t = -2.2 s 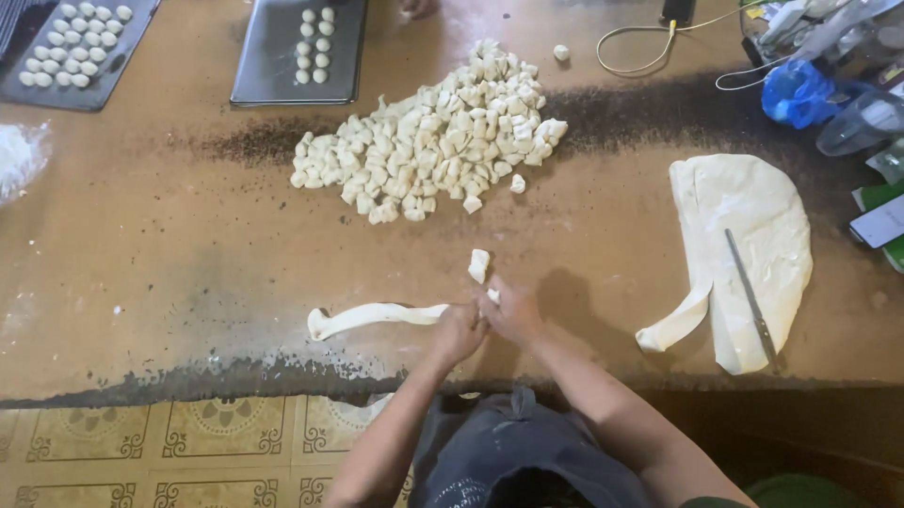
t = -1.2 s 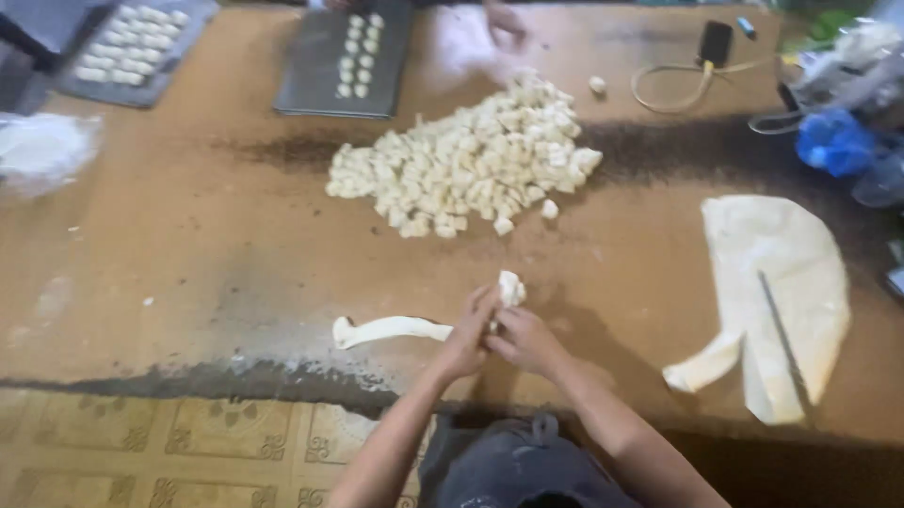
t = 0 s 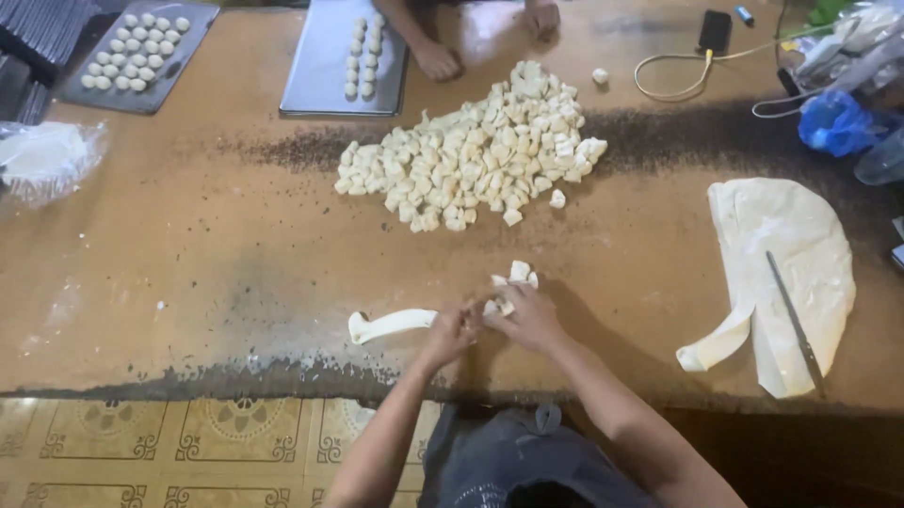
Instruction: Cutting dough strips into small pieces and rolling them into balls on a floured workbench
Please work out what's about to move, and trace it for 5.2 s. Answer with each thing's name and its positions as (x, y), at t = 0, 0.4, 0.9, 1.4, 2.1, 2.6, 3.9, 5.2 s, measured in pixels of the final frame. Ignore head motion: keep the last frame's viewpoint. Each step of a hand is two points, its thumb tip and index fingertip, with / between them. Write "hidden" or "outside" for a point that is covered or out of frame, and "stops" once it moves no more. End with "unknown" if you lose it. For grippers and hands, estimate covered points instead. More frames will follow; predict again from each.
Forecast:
long dough strip: (401, 320) (407, 322) (401, 318) (392, 310) (377, 325) (396, 324) (436, 345) (499, 329)
left hand: (484, 334)/(479, 315) (493, 329)/(491, 331) (473, 318)/(477, 280) (468, 320)/(473, 285) (434, 317)/(437, 261) (469, 318)/(478, 294) (505, 330)/(506, 335) (503, 324)/(505, 325)
right hand: (485, 326)/(491, 292) (477, 315)/(490, 304) (473, 319)/(479, 311) (469, 311)/(477, 282) (431, 310)/(433, 289) (472, 301)/(475, 268) (494, 289)/(507, 289) (494, 292)/(511, 287)

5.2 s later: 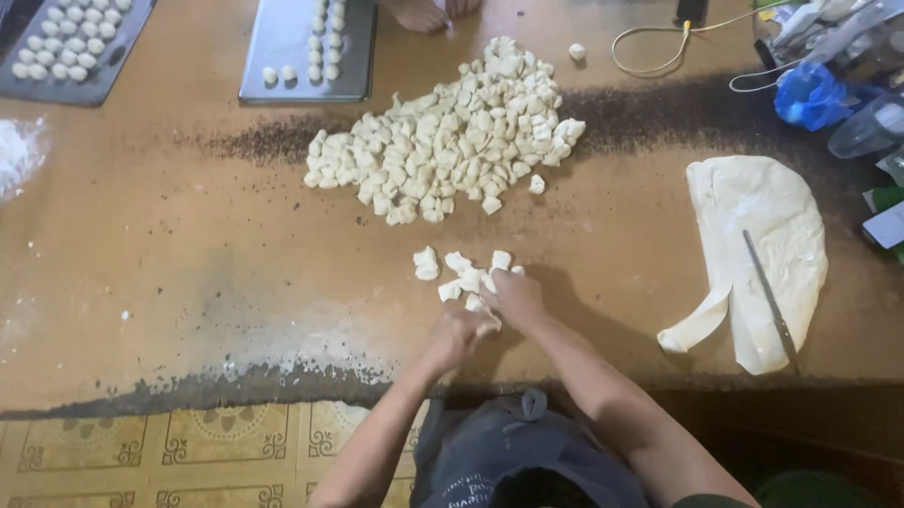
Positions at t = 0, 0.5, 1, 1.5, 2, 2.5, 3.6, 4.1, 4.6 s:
long dough strip: (484, 326) (474, 297) (459, 286) (471, 310) (495, 310) (526, 337) hidden hidden hidden
handful of small dough pieces: (465, 275) (465, 275) (465, 275) (465, 275) (465, 275) (465, 275) (481, 261) (511, 136) hidden
left hand: (488, 321)/(490, 322) (474, 311)/(478, 292) (459, 310)/(467, 271) (459, 321)/(464, 268) (508, 320)/(505, 302) (519, 328)/(513, 327) (473, 284)/(467, 243) (511, 177)/(490, 155) (646, 329)/(637, 335)
right hand: (477, 288)/(495, 281) (460, 298)/(465, 286) (461, 307)/(457, 290) (467, 311)/(477, 298) (498, 287)/(508, 256) (514, 283)/(523, 281) (484, 297)/(497, 245) (517, 131)/(550, 86) (667, 154)/(682, 152)

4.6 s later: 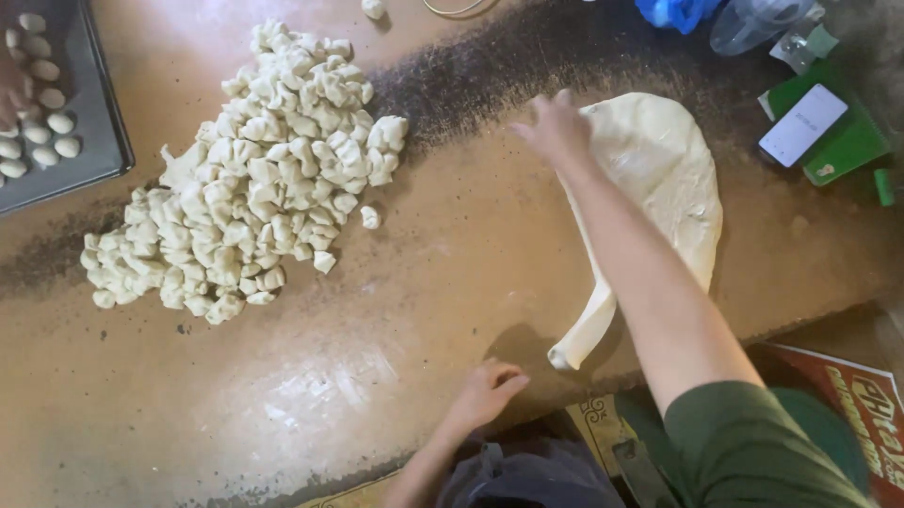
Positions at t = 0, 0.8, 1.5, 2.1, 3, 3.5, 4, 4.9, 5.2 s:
long dough strip: (593, 313) (401, 334) outside outside (204, 479) (196, 494) (206, 488) (198, 464) (177, 472)
left hand: (526, 377)/(523, 377) (206, 438)/(213, 432) (340, 471)/(333, 475) (337, 461)/(326, 453) (346, 439)/(352, 440) (344, 425)/(319, 396) (336, 446)/(299, 407) (307, 430)/(308, 408) (287, 460)/(261, 414)
right hand: (513, 136)/(532, 123) (528, 289)/(557, 279) outside (330, 479)/(306, 451) (321, 431)/(333, 413) (330, 443)/(320, 440) (333, 437)/(327, 416) (284, 419)/(295, 403) (277, 448)/(270, 409)

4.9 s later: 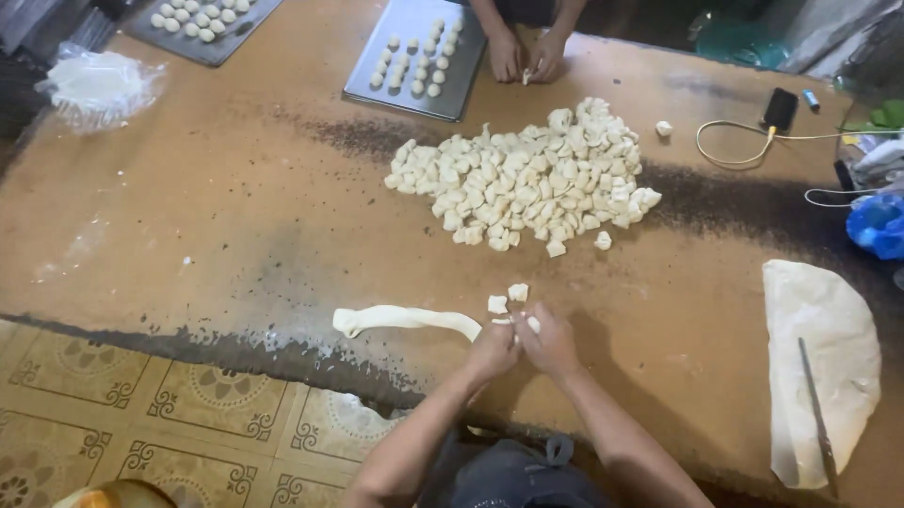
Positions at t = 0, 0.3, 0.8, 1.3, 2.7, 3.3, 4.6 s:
long dough strip: (414, 317) (409, 310) (417, 317) (419, 319) (396, 317) (386, 312) (433, 348)
left hand: (519, 342)/(528, 327) (505, 350)/(515, 304) (537, 358)/(546, 335) (538, 359)/(527, 362) (489, 350)/(488, 346) (478, 343)/(462, 351) (501, 331)/(498, 330)
right hand: (510, 323)/(519, 318) (501, 338)/(512, 307) (526, 320)/(541, 307) (526, 316)/(539, 321) (493, 316)/(506, 297) (473, 310)/(487, 295) (495, 307)/(508, 311)

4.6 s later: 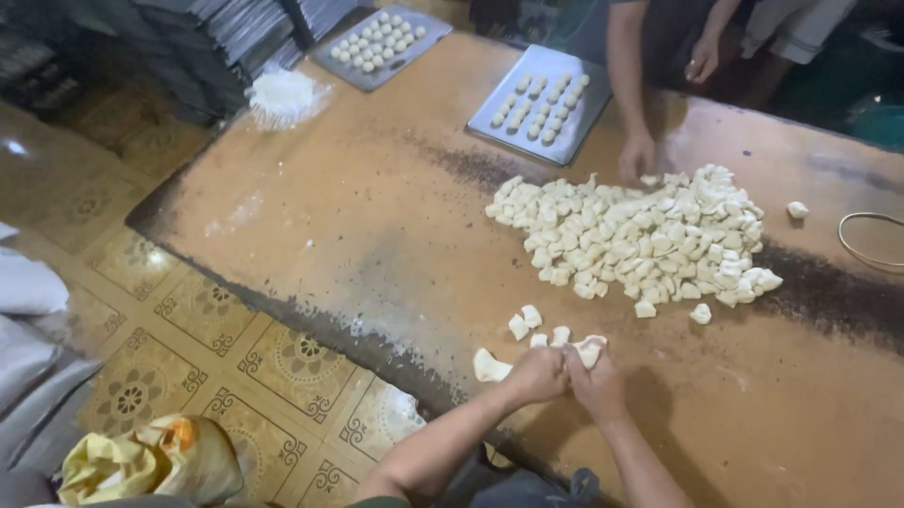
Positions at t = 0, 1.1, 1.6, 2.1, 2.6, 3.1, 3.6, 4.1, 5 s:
long dough strip: (494, 368) (477, 347) (515, 402) (550, 367) (556, 377) (546, 352) (550, 346) (563, 357) (565, 345)
left hand: (566, 371)/(562, 369) (541, 355)/(559, 324) (530, 369)/(558, 311) (554, 370)/(567, 366) (566, 379)/(557, 392) (544, 365)/(555, 358) (526, 373)/(560, 311) (564, 367)/(576, 354) (561, 362)/(570, 356)
right hand: (565, 345)/(577, 352) (543, 356)/(541, 344) (535, 358)/(550, 341) (560, 354)/(584, 347) (567, 346)/(581, 362) (540, 355)/(550, 349) (537, 361)/(557, 348) (551, 360)/(558, 343) (557, 345)/(566, 340)

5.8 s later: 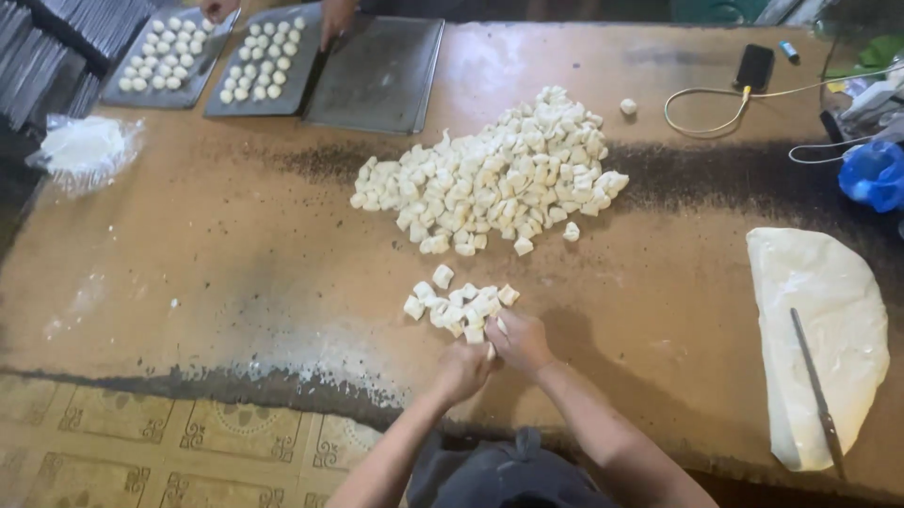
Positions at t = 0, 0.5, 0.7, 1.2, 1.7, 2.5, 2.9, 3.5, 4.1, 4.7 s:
long dough strip: (492, 347) (480, 328) (494, 375) (470, 314) hidden hidden hidden hidden hidden hidden
large flat dough slab: (816, 339) (816, 339) (816, 339) (816, 339) (816, 339) (816, 339) (816, 339) (785, 330) (786, 334) (394, 279)
long metal knife: (818, 392) (818, 392) (818, 392) (818, 392) (818, 392) (818, 392) (821, 360) (870, 357) outside (535, 255)
left hand: (497, 358)/(490, 363) (484, 342)/(488, 337) (491, 369)/(494, 367) (464, 333)/(462, 337) (413, 326)/(409, 280) (463, 305)/(457, 278) (573, 294)/(568, 281) (861, 291)/(878, 268) (770, 291)/(787, 291) (311, 184)/(296, 157)
right hand: (488, 320)/(498, 323) (474, 334)/(479, 321) (484, 318)/(500, 316) (454, 318)/(466, 309) (480, 350)/(509, 303) (573, 304)/(578, 289) (807, 388)/(827, 401) (848, 444)/(856, 455) (858, 396)/(859, 383) (516, 326)/(517, 325)

